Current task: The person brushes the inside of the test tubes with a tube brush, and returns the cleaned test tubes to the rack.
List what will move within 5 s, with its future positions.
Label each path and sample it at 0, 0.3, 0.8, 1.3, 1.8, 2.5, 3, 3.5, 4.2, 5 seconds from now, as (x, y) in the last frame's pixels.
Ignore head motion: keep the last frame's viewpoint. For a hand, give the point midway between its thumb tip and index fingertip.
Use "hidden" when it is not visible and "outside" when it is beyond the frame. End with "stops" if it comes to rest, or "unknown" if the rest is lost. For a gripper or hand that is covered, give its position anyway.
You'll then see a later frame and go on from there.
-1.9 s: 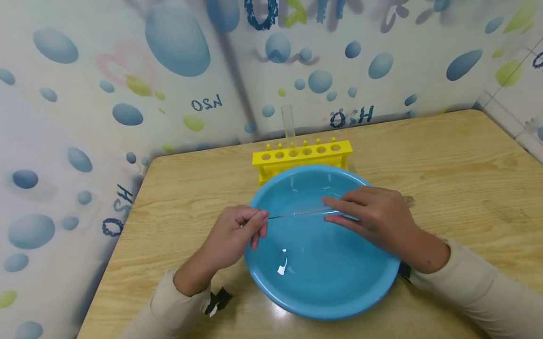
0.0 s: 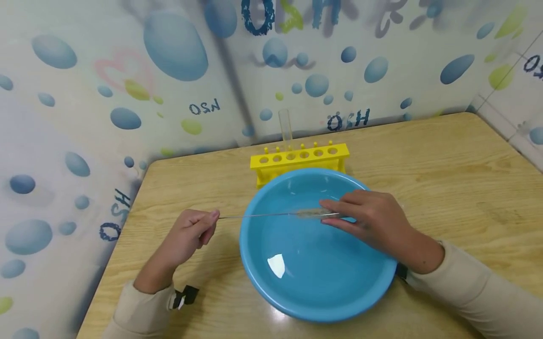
wire test tube brush: (282, 214) (278, 214) (279, 209) (281, 208) (284, 210) (299, 211) (321, 213) (332, 213) (329, 210) (328, 210)
left hand: (205, 227) (201, 226) (208, 216) (210, 212) (212, 219) (225, 219) (249, 222) (267, 225) (258, 220) (261, 217)

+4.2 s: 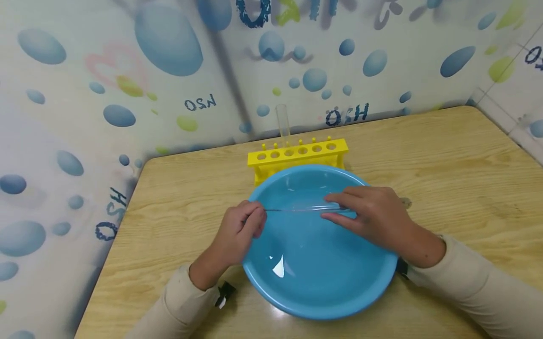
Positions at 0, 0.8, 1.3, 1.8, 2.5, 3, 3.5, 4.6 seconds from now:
left hand: (256, 219) (259, 216) (261, 215) (260, 211) (264, 210) (269, 210) (268, 206) (265, 214)

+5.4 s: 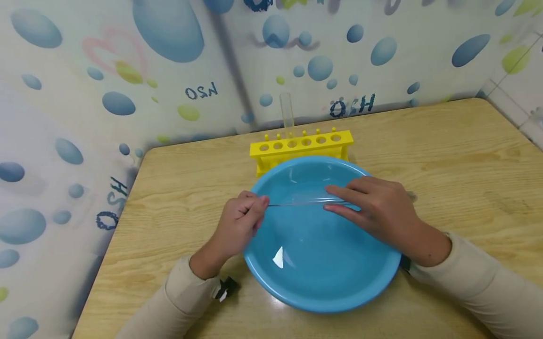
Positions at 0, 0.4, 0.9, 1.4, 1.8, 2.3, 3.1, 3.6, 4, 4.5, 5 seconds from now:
wire test tube brush: (333, 201) (319, 198) (297, 200) (279, 204) (267, 205) (254, 208) (256, 198) (277, 221) (288, 235) (294, 235) (299, 236)
clear glass test tube: (355, 199) (353, 196) (356, 198) (356, 200) (357, 201) (365, 200) (405, 187) (388, 136) (358, 93) (339, 106) (339, 125)
left hand: (257, 213) (242, 205) (215, 205) (195, 212) (180, 215) (165, 218) (168, 214) (199, 216) (221, 220) (227, 222) (235, 221)
right hand: (323, 202) (326, 198) (325, 201) (323, 204) (322, 206) (328, 204) (368, 190) (371, 142) (345, 97) (329, 107) (330, 127)

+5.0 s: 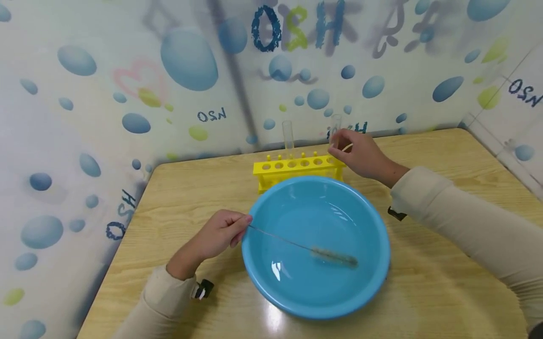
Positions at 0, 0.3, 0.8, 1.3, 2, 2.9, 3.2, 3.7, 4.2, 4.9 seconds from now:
wire test tube brush: (298, 245) (299, 244) (299, 244) (299, 243) (299, 244) (290, 240) (281, 235) (262, 225) (251, 211) (250, 202)
clear glass test tube: (290, 150) (290, 150) (290, 150) (290, 148) (304, 126) (367, 189) (357, 196) (362, 203) (367, 204) (366, 205)
left hand: (240, 230) (242, 228) (242, 228) (242, 229) (242, 228) (235, 224) (227, 219) (207, 210) (185, 199) (183, 195)
right hand: (326, 148) (326, 145) (310, 152) (283, 146) (299, 121) (335, 184) (329, 195) (328, 203) (332, 205) (332, 208)

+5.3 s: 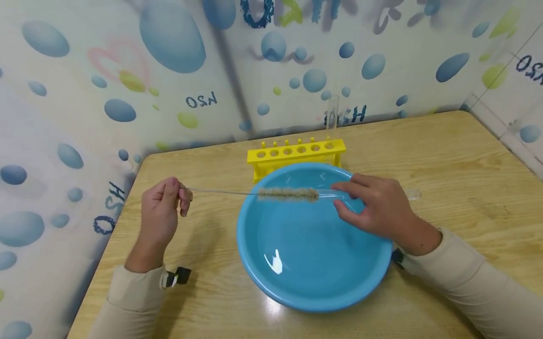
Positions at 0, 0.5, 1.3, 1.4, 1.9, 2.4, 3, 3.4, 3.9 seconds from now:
wire test tube brush: (246, 194) (250, 196) (263, 195) (265, 195) (271, 197) (280, 198) (294, 201) (304, 203) (320, 204)
clear glass test tube: (367, 195) (367, 195) (367, 195) (366, 195) (365, 195) (362, 194) (362, 197) (360, 198) (357, 198)
left hand: (175, 190) (177, 192) (190, 193) (190, 195) (196, 198) (204, 202) (218, 208) (231, 215) (249, 220)
right hand: (331, 197) (331, 197) (329, 196) (331, 197) (330, 198) (327, 200) (325, 203) (322, 204) (320, 205)

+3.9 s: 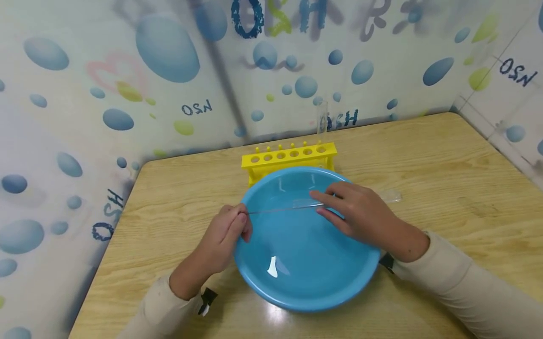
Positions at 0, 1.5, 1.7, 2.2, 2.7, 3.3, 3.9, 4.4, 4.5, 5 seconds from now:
wire test tube brush: (311, 205) (316, 201) (317, 202) (321, 202) (322, 201) (323, 201) (323, 202) (318, 205) stops
left hand: (241, 222) (251, 216) (253, 214) (258, 211) (257, 205) (258, 210) (260, 216) (252, 220) (252, 219) (247, 221)

